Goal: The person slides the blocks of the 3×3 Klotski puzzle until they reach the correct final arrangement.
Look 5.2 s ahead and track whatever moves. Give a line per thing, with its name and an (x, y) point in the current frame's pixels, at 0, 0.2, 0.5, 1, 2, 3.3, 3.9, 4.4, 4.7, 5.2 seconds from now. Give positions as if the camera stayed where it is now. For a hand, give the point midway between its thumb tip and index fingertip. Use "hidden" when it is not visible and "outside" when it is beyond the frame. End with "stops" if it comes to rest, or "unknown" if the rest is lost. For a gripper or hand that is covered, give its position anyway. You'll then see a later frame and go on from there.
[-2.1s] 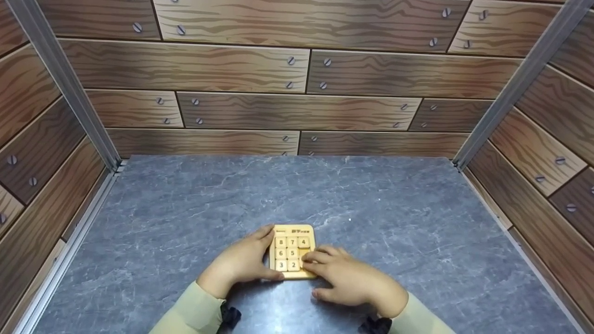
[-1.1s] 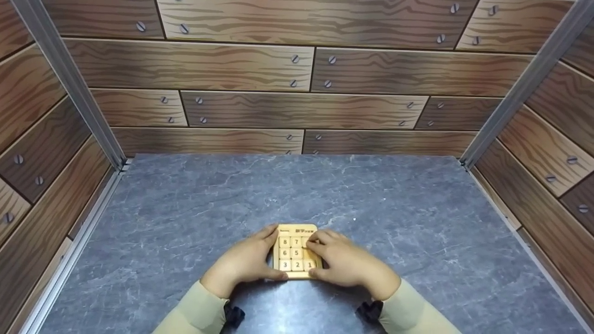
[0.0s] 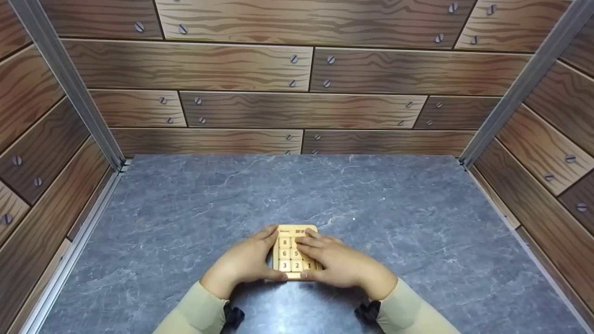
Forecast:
wooden tile number 3: (285, 265) (285, 265) (285, 265) (285, 265) (285, 265) (285, 265) (285, 264) (285, 255) stops
right hand: (306, 260) (309, 258) (316, 258) (306, 249) (307, 255) (299, 257) (300, 284) (301, 269) (303, 269) (310, 282)

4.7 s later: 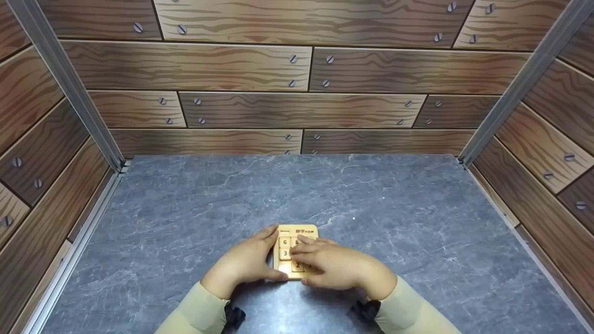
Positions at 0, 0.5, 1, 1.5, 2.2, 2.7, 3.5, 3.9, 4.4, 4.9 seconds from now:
wooden tile number 1: hidden hidden hidden (310, 265) (301, 265) stops
wooden tile number 2: (297, 265) (297, 265) (286, 265) stops
wooden tile number 4: (308, 253) (308, 253) (308, 253) (308, 253) (308, 253) (308, 254) (309, 265) stops
right hand: (304, 268) (311, 282) (302, 286) (320, 272) (315, 285) (317, 272) (318, 285) (319, 264) (319, 268) (318, 270)

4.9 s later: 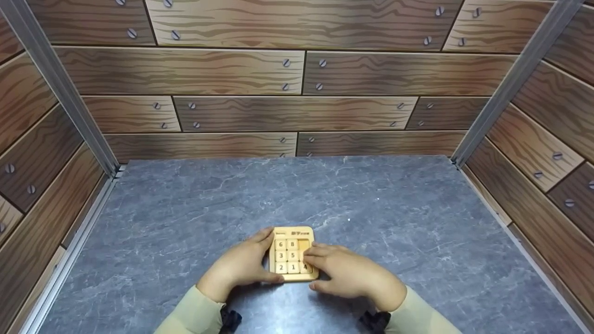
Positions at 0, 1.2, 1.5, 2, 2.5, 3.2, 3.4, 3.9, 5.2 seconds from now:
wooden tile number 6: (280, 244) (280, 244) (280, 244) (281, 244) (293, 244) hidden hidden hidden (292, 244)
right hand: (314, 272) (307, 256) (297, 261) (293, 262) (306, 260) (294, 268) (294, 264) (297, 262) (305, 276)

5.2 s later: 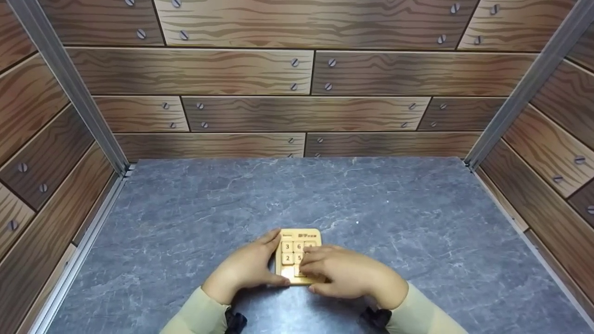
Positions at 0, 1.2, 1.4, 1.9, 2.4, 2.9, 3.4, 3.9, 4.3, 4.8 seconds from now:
wooden tile number 4: (312, 270) (312, 270) (312, 270) (301, 270) stops
wooden tile number 8: (310, 246) (310, 246) (310, 246) (310, 246) (310, 246) (310, 246) (310, 246) (311, 247) (311, 258) (311, 258)
right hand: (312, 279) (324, 285) (326, 287) (317, 291) (322, 272) (322, 280) (322, 271) (320, 260) (320, 273) (321, 267)

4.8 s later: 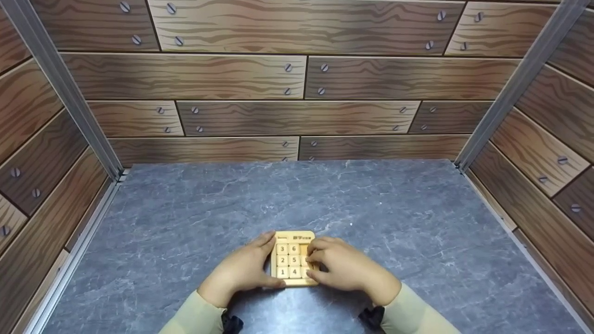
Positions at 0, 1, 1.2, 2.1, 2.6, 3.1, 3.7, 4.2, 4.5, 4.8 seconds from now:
wooden tile number 3: (282, 249) (282, 249) (282, 249) (295, 249) stops
wooden tile number 6: (293, 249) (306, 249) hidden hidden hidden hidden (305, 248) stops
right hand: (316, 268) (312, 260) (307, 260) (306, 265) (297, 275) (297, 270) (295, 288) (296, 281) (299, 276) (308, 283)

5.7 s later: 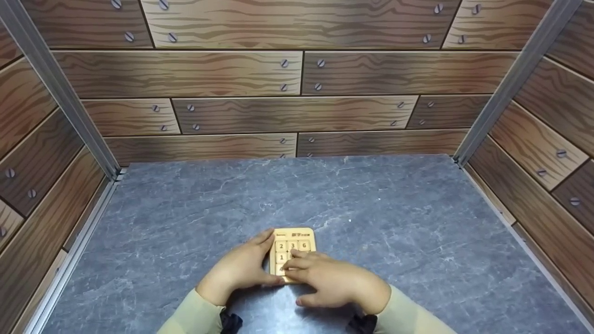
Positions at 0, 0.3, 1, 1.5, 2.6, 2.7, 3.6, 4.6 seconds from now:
wooden tile number 8: hidden hidden (304, 257) (305, 257) (306, 268) (306, 269) (306, 268) hidden
right hand: (298, 286) (311, 280) (317, 288) (313, 277) (318, 283) (318, 282) (316, 263) (304, 259)

